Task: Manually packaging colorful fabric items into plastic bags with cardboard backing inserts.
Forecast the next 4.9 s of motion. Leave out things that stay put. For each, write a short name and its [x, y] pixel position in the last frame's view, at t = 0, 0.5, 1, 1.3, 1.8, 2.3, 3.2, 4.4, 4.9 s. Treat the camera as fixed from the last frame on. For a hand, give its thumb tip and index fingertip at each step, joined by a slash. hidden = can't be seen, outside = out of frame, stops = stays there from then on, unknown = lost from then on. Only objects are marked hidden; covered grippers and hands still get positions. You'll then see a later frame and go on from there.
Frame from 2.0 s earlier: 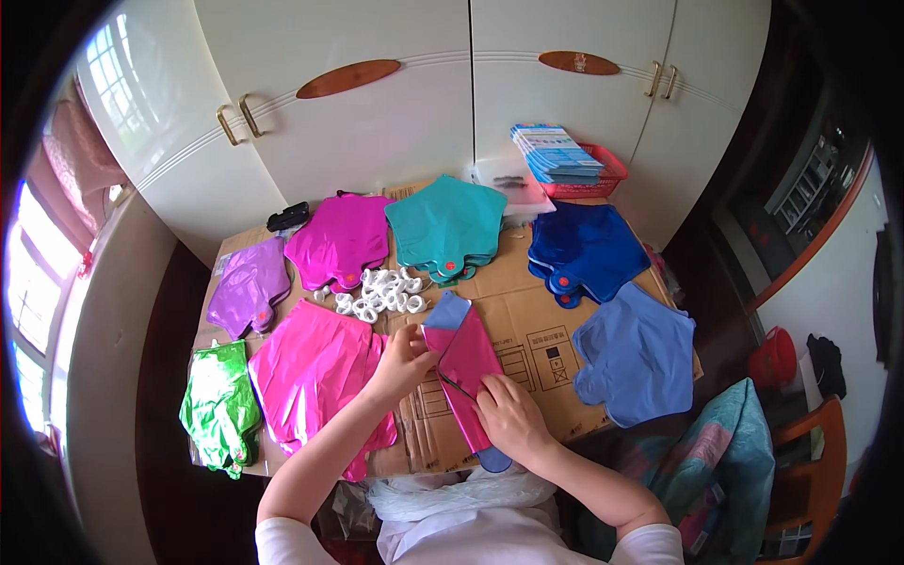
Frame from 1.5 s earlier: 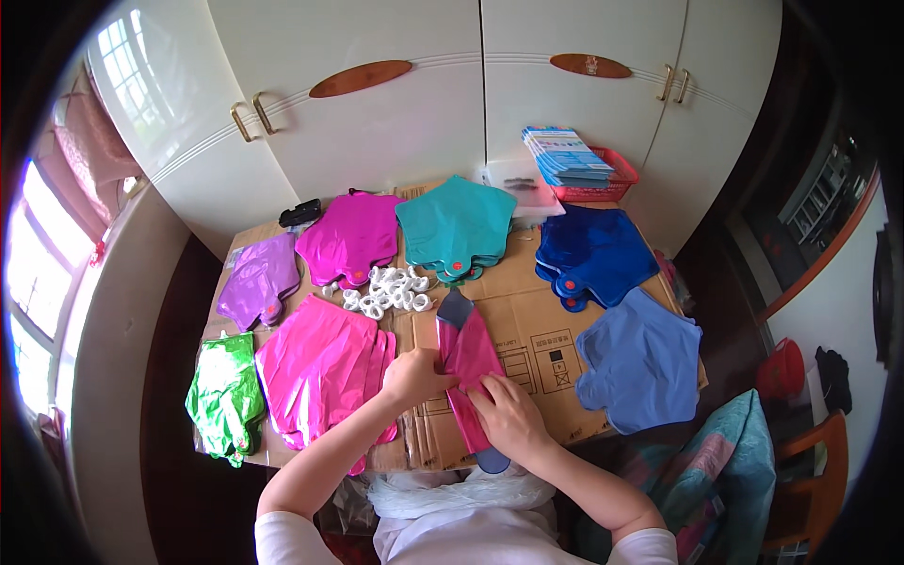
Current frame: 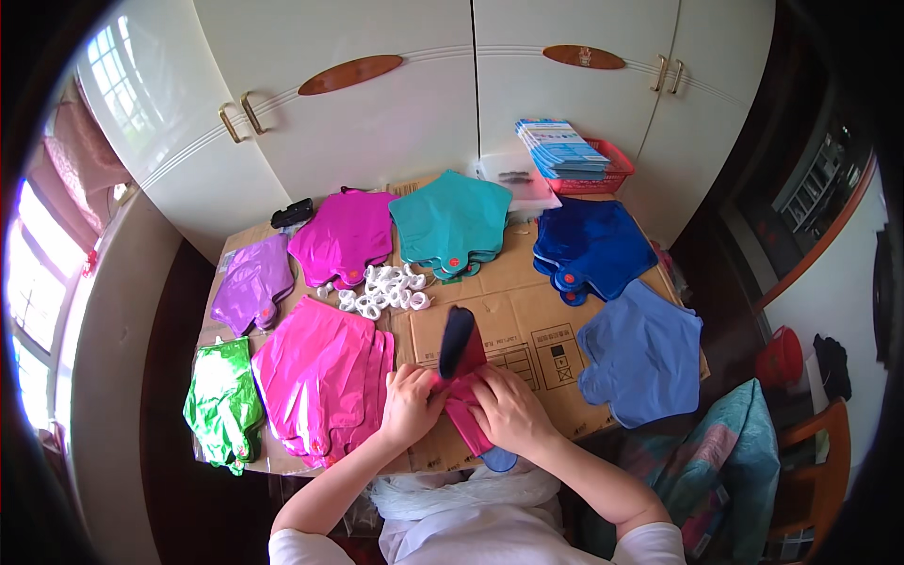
folded pink and blue foil balloons: [465, 384] [478, 408] [487, 415] [489, 418] [488, 420] [483, 423] [482, 432] [471, 390] [483, 384]
left hand: [444, 391]/[440, 380] [441, 403]/[457, 380] [443, 411]/[460, 386] [442, 415]/[459, 388] [440, 420]/[460, 391] [453, 447]/[462, 397] [460, 466]/[469, 448] [444, 392]/[442, 388] [458, 379]/[456, 379]
right hand: [474, 407]/[471, 384] [478, 409]/[474, 388] [496, 378]/[482, 360] [498, 383]/[483, 374] [504, 397]/[482, 382] [502, 410]/[483, 399] [520, 457]/[502, 443] [497, 377]/[496, 369] [495, 351]/[494, 348]

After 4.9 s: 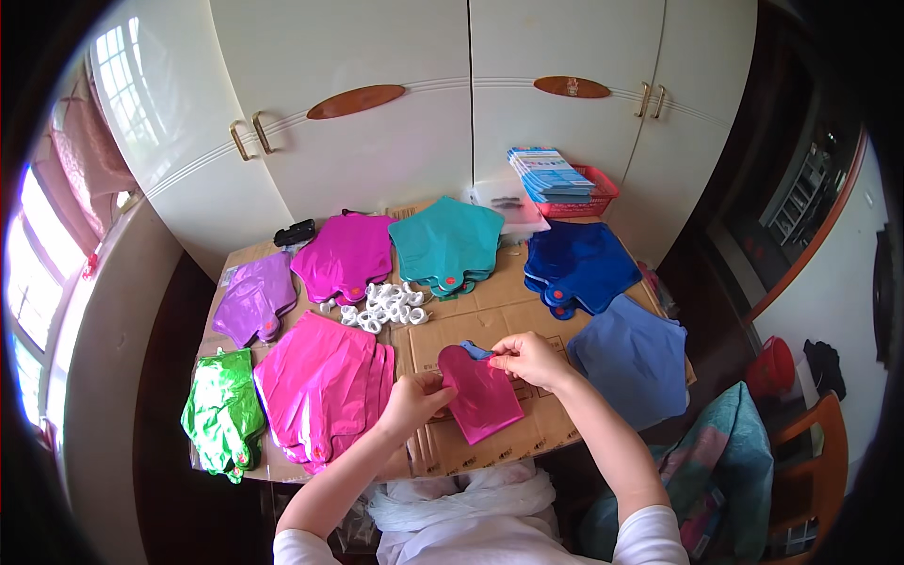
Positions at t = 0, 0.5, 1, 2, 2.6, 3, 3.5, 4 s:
folded pink and blue foil balloons: [479, 394] [480, 392] [480, 406] [478, 416] [474, 416] [472, 419] [476, 444] [488, 438]
thick stack of backing cards: [548, 171] [548, 171] [548, 171] [548, 171] [555, 167] [556, 143] [475, 258] [458, 300]
left hand: [456, 389]/[453, 390] [445, 388]/[437, 383] [447, 415]/[447, 408] [443, 398]/[447, 390] [551, 204]/[546, 191] [538, 151]/[533, 148] [432, 284]/[430, 280] [432, 343]/[418, 314]
right hand: [490, 362]/[489, 360] [490, 355]/[483, 353] [484, 371]/[476, 358] [479, 452]/[477, 389] [475, 462]/[474, 398] [474, 460]/[474, 394] [486, 460]/[471, 422] [502, 441]/[487, 425]

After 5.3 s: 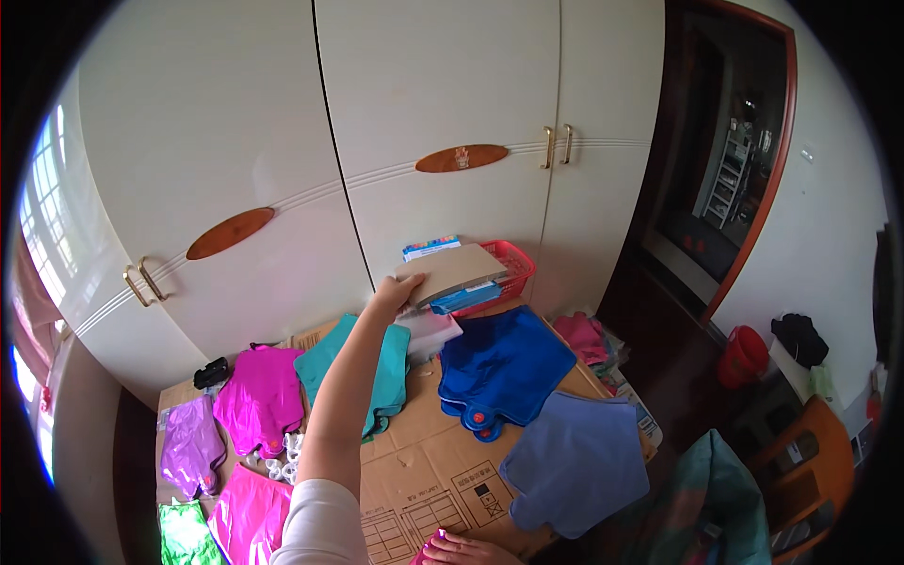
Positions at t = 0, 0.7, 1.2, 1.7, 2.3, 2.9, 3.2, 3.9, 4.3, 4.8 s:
folded pink and blue foil balloons: [429, 551] [430, 547] [428, 548] [449, 559] [453, 549] [432, 548] outside outside outside [464, 559]
thin bunch of backing cards: hidden hidden [451, 260] [433, 375] [403, 542] [404, 560] outside outside outside [341, 541]
left hand: [424, 271]/[415, 285] [426, 301]/[418, 250] [430, 291]/[418, 247] [401, 442]/[380, 364] outside/[352, 542] [363, 522]/[363, 512] outside outside outside [283, 555]/[276, 553]
right hand: outside/[432, 559] outside/[432, 559] outside/[432, 559] outside/[449, 542] [454, 546]/[446, 544] [432, 547]/[437, 541] outside outside outside [458, 552]/[440, 526]

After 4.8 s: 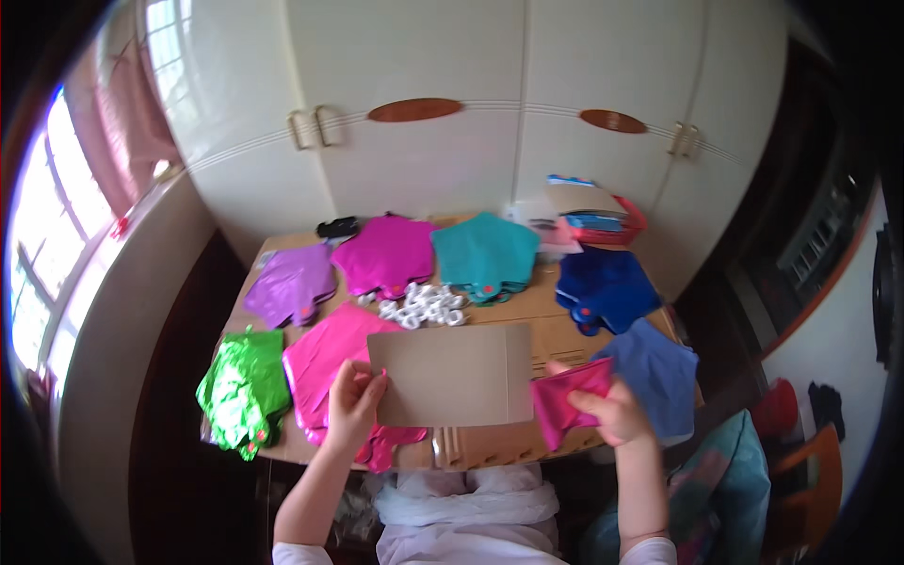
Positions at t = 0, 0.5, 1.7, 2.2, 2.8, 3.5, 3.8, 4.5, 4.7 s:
folded pink and blue foil balloons: [569, 401] [519, 383] [504, 442] [504, 440] [504, 443] [532, 447] [525, 450] [580, 413] [518, 418]
thin bunch of backing cards: [451, 374] [509, 414] [516, 403] [522, 402] [521, 405] [535, 326] [533, 319] [525, 317] [525, 317]
single backing card with blue flap: hidden hidden hidden hidden hidden hidden hidden [506, 391] [490, 416]
left hand: [382, 378]/[375, 374] [497, 448]/[491, 443] [497, 373]/[498, 370] [506, 390]/[515, 374] [503, 393]/[517, 371] [484, 348]/[493, 327] [485, 332]/[483, 331] [454, 414]/[467, 408] [444, 450]/[455, 439]
right hand: [571, 388]/[558, 366] [538, 391]/[542, 390] [517, 437]/[517, 435] [523, 440]/[516, 433] [522, 443]/[514, 437] [553, 454]/[537, 436] [547, 458]/[529, 439] [581, 405]/[573, 396] [520, 414]/[515, 405]

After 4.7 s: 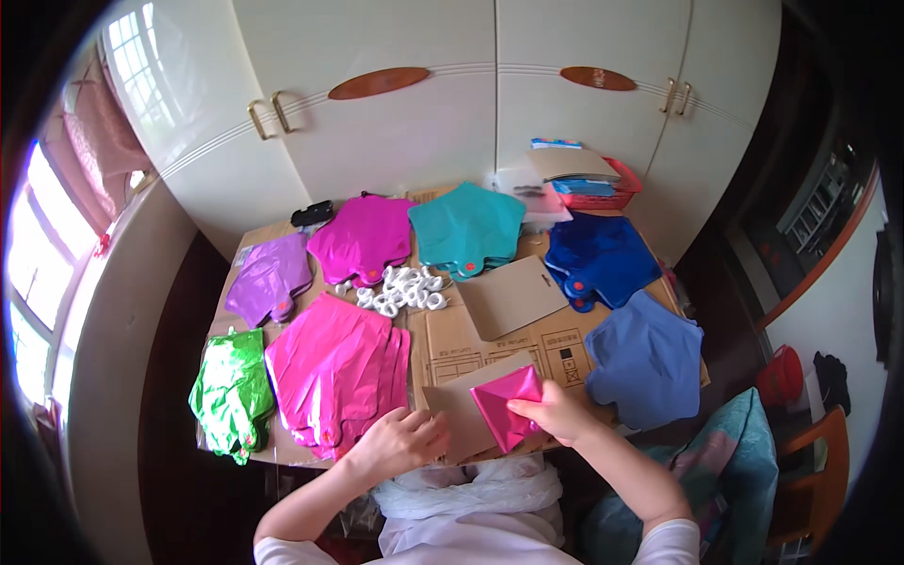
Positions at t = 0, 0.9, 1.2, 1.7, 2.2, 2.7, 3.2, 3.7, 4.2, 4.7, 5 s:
folded pink and blue foil balloons: [508, 407] [475, 403] [477, 409] [475, 410] [477, 416] stops
small white ribbon coil: hidden hidden hidden [437, 302] [437, 300] [471, 368] [475, 403] hidden hidden hidden hidden
left hand: [431, 445]/[441, 434] [460, 473]/[454, 428] [459, 477]/[457, 428] [444, 435]/[456, 425] [468, 464]/[479, 448] [471, 463]/[479, 448] [470, 463]/[478, 448] [469, 463]/[476, 450] [470, 459]/[475, 449] [482, 473]/[483, 453] [480, 471]/[479, 451]
right hand: [510, 403]/[505, 392] [475, 392]/[480, 355] [482, 408]/[474, 377] [480, 412]/[470, 381] [442, 306]/[444, 304] [491, 396]/[492, 376] [475, 408]/[471, 402] [474, 414]/[465, 390] [466, 340]/[453, 328] [514, 237]/[501, 227] [539, 222]/[530, 202]

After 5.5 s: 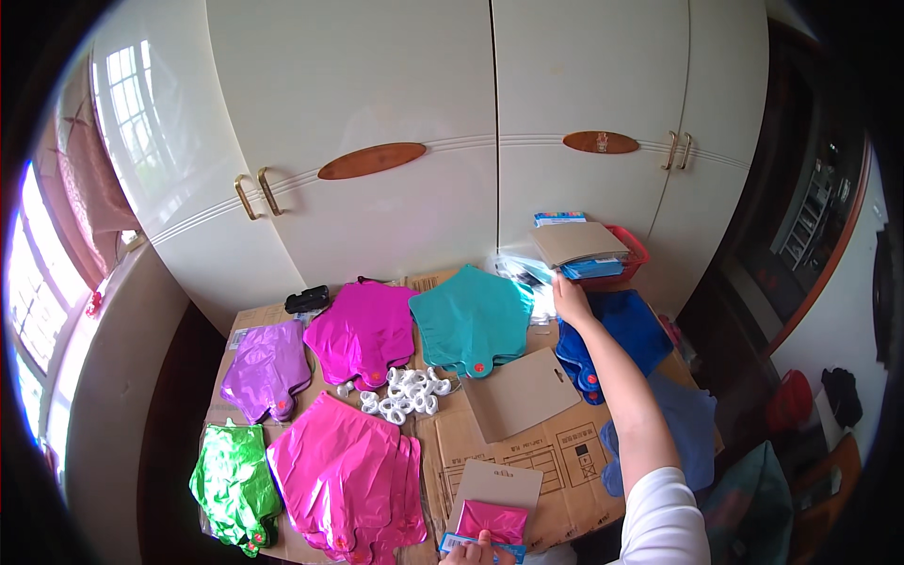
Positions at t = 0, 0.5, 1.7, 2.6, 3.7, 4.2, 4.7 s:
folded pink and blue foil balloons: [492, 523] [493, 522] [468, 505] [495, 521] [502, 502] stops
single backing card with blue flap: [493, 508] [493, 509] [475, 492] [497, 510] [506, 492] [509, 482] [505, 479]
clear plastic bag: [527, 280] [529, 285] [544, 404] [539, 412] [521, 437] [517, 455] [508, 465]
left hand: outside/[498, 549] [494, 563]/[498, 540] [465, 546]/[470, 529] [484, 555]/[491, 544] [487, 533]/[497, 522] [494, 533]/[504, 515] [465, 527]/[466, 510]
right hand: [551, 281]/[552, 282] [538, 307]/[541, 306] [537, 463]/[539, 446] [538, 467]/[539, 466] [549, 475]/[567, 450] [524, 521]/[513, 504] [529, 516]/[514, 508]

